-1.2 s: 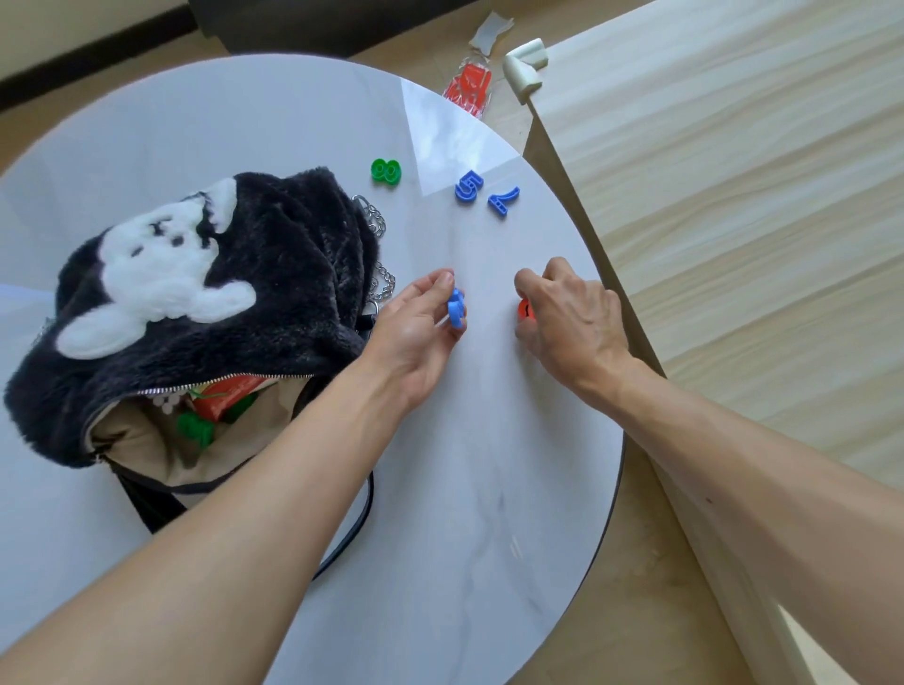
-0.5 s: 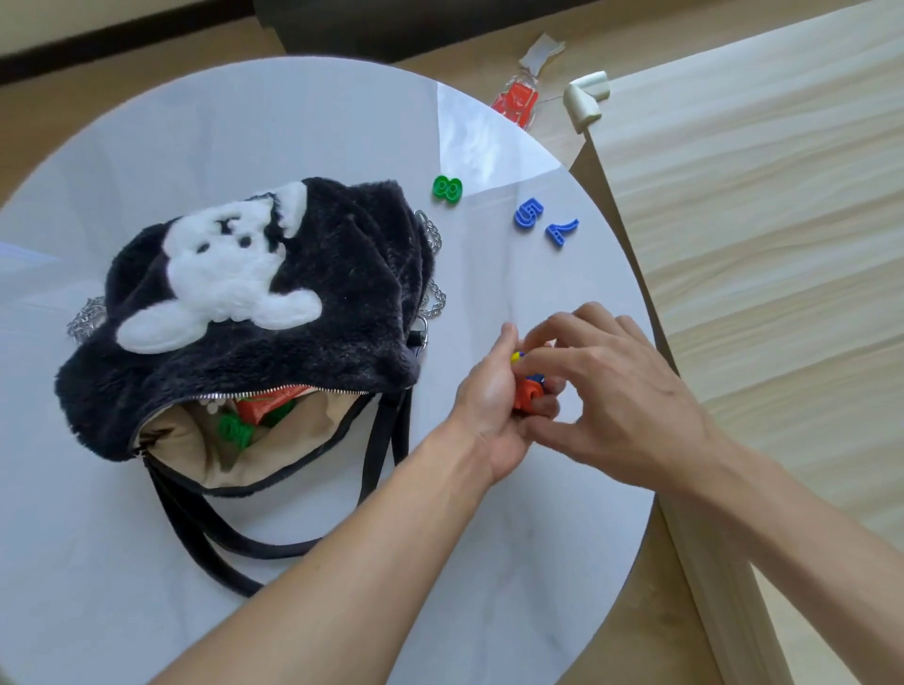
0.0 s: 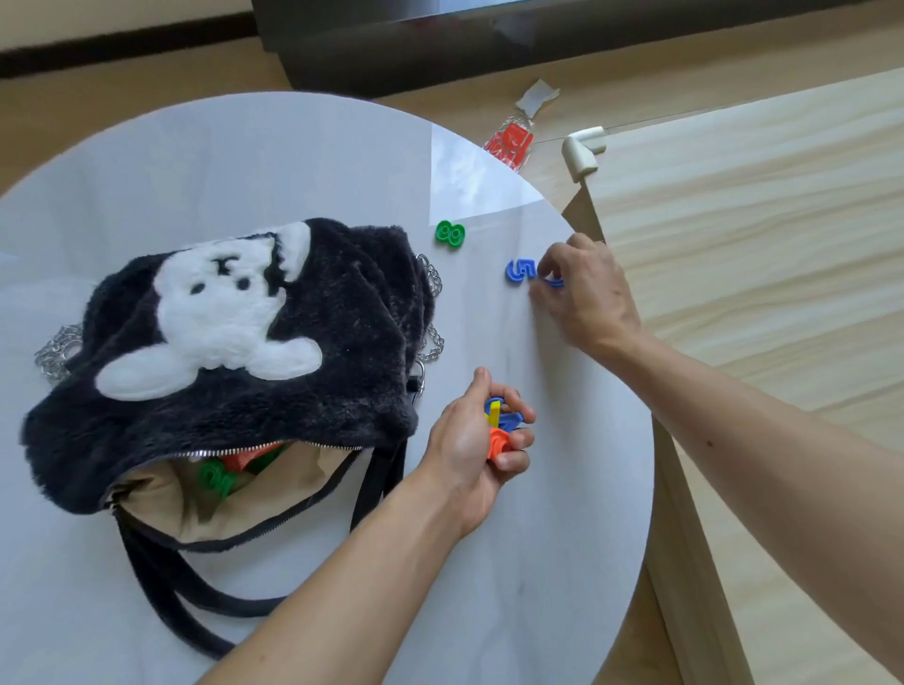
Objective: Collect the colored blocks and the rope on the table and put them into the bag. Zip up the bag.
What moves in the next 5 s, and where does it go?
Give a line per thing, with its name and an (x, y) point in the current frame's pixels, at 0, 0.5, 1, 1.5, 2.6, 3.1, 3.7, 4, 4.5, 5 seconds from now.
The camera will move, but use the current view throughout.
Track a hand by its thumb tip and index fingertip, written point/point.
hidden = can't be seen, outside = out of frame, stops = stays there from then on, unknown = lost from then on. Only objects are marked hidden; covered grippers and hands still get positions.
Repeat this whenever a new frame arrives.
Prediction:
black plush bag with white bunny: (237, 370) (237, 370) (237, 370) (237, 370) (154, 371) (159, 368) (207, 381) (206, 387) (182, 396) (153, 412)
blue number 5 block: (520, 270) (510, 273) (446, 236) (389, 470) (208, 472) hidden hidden hidden hidden hidden
blue number blocks: (506, 417) (485, 427) (484, 432) (406, 523) (222, 528) hidden hidden hidden hidden hidden
red and yellow number blocks: (496, 438) (477, 445) (478, 452) hidden (230, 510) (177, 387) hidden hidden hidden hidden
left hand: (486, 370)/(512, 409) (466, 380)/(492, 416) (465, 385)/(493, 421) (384, 413)/(444, 426) (196, 433)/(226, 458) (162, 397)/(147, 393) (130, 576)/(165, 521) (107, 510)/(61, 470) (65, 514)/(61, 539) (40, 563)/(6, 585)
right hand: (540, 281)/(548, 265) (498, 275)/(500, 264) (463, 229)/(455, 240) (386, 496)/(315, 449) (166, 323)/(175, 316) (192, 330)/(192, 319) (267, 486)/(233, 456) (148, 593)/(147, 556) (40, 574)/(98, 531) (36, 574)/(78, 594)

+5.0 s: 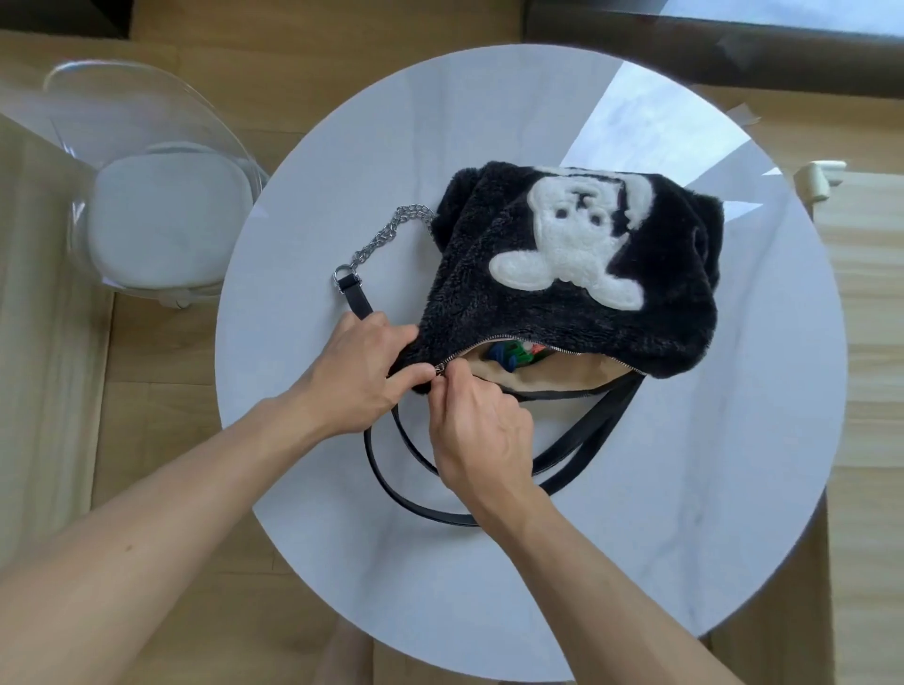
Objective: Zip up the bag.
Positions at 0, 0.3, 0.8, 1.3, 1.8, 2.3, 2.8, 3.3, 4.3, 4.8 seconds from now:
black plush bag with white bunny: (572, 275) (575, 280) (569, 276) (577, 271) (577, 270) (589, 272) stops
left hand: (438, 362)/(402, 370) (428, 358)/(401, 361) (405, 326)/(378, 332) (572, 367)/(574, 319) (593, 335)/(599, 322) (619, 336)/(594, 330) (611, 344)/(596, 335) (601, 348)/(591, 340) (655, 386)/(626, 414) (626, 365)/(596, 381)
right hand: (437, 368)/(452, 393) (462, 362)/(475, 393) (622, 376)/(625, 419) (682, 355)/(676, 360) (708, 364)/(724, 347) (618, 344)/(594, 361) (668, 395)/(663, 425) (635, 418)/(633, 439) (690, 353)/(685, 371) (716, 354)/(715, 342)

